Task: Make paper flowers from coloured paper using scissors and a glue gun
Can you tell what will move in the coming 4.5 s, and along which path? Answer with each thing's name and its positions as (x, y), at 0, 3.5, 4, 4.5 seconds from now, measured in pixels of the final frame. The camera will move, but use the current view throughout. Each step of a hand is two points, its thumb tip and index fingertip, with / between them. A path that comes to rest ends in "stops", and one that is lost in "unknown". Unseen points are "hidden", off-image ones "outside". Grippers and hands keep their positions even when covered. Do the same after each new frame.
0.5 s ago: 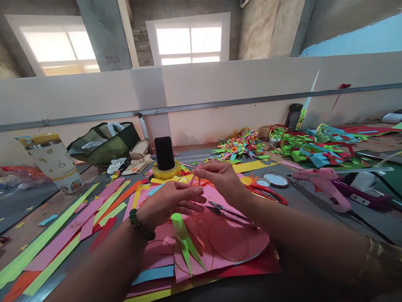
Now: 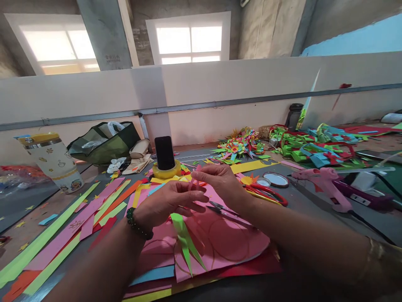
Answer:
pink hot glue gun: (322, 180) hidden hidden (314, 186)
thin pink paper strip: (195, 177) hidden (202, 186) (202, 182)
left hand: (206, 192)/(206, 194) (205, 218)/(207, 224) (207, 192)/(204, 199) (205, 186)/(202, 191)

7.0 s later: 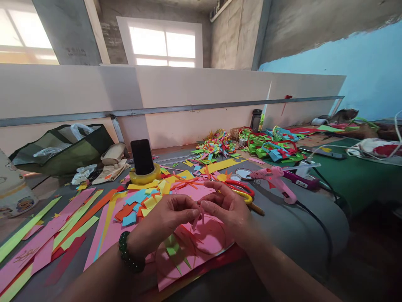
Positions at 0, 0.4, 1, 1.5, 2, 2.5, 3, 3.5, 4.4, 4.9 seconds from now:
thin pink paper strip: (199, 215) (186, 203) hidden hidden hidden hidden hidden hidden hidden hidden
narrow pink paper offcut: hidden hidden hidden hidden hidden (201, 151) (181, 147) hidden hidden hidden
left hand: (204, 214)/(201, 220) (190, 201)/(186, 205) (171, 192)/(175, 192) (170, 189)/(175, 188) (170, 190)/(176, 189) (172, 187)/(177, 186) (175, 189)/(179, 188) (176, 192)/(180, 192) (175, 195)/(180, 195) (175, 195)/(181, 195)
right hand: (201, 200)/(204, 184) (226, 189)/(225, 177) (208, 170)/(211, 170) (198, 170)/(198, 165) unknown

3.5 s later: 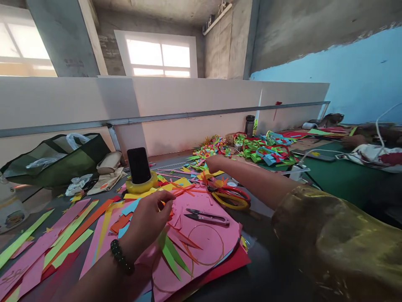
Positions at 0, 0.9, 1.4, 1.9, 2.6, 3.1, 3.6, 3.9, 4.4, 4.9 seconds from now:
wide pink paper scrap: hidden hidden (202, 157) (183, 180) stops
left hand: (173, 201)/(177, 200) (172, 203)/(177, 203) (171, 204)/(177, 204) (170, 204)/(176, 204) (172, 205)/(176, 205) (172, 205)/(176, 207) (172, 207)/(176, 207) (171, 207)/(175, 207) (172, 209)/(176, 208) (172, 209)/(176, 210)
right hand: (204, 174)/(205, 171) (206, 172)/(208, 172) (200, 148)/(201, 148) unknown

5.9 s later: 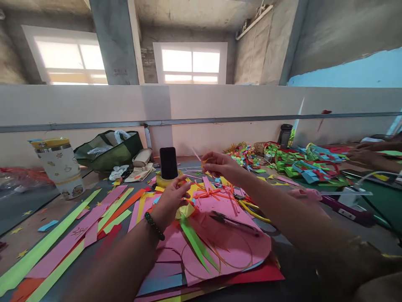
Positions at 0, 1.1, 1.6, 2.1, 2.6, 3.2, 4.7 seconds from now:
thin pink paper strip: (198, 156) (211, 157) (191, 182) (195, 181) (196, 183) (197, 185) (202, 188)
left hand: (194, 183)/(190, 177) (189, 202)/(195, 184) (180, 174)/(187, 166) (195, 179)/(196, 180) (197, 179)/(196, 190) (201, 185)/(198, 192) (211, 196)/(209, 202)
right hand: (203, 166)/(203, 162) (215, 163)/(213, 160) (205, 198)/(196, 188) (198, 181)/(201, 186) (197, 183)/(201, 192) (200, 182)/(203, 190) (202, 177)/(205, 183)

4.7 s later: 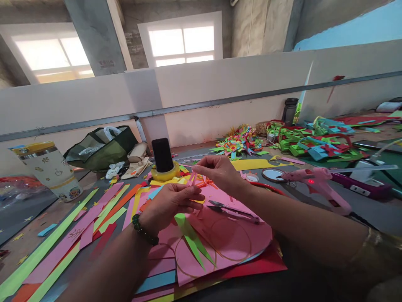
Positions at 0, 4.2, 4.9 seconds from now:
thin pink paper strip: (193, 179) (206, 186) (187, 174)
left hand: (203, 187)/(203, 193) (205, 190)/(198, 196) (191, 174)/(185, 180)
right hand: (191, 167)/(196, 173) (302, 185)/(312, 194) (208, 214)/(200, 206)

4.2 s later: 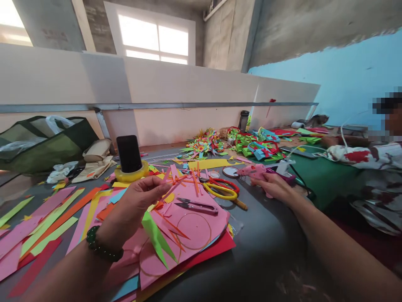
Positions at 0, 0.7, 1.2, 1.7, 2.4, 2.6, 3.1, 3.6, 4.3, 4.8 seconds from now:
thin pink paper strip: (174, 181) (155, 171) (166, 180) (172, 180) (172, 193) (172, 196) (171, 198) (170, 199) (147, 172) (158, 174)
left hand: (172, 185)/(166, 192) (159, 170)/(153, 177) (172, 180)/(168, 188) (171, 177)/(174, 184) (176, 185)/(174, 182) (177, 186)/(176, 184) (179, 188)/(176, 194) (179, 185)/(175, 191) (153, 169)/(151, 176) (160, 174)/(156, 179)
right hand: (248, 177)/(254, 184) (174, 208)/(168, 202) (173, 188)/(171, 188) (173, 184)/(177, 192) (172, 192)/(175, 202) (172, 194)/(175, 202) (172, 199)/(174, 202) (173, 200)/(172, 206) (204, 163)/(204, 183) (190, 119)/(179, 139)

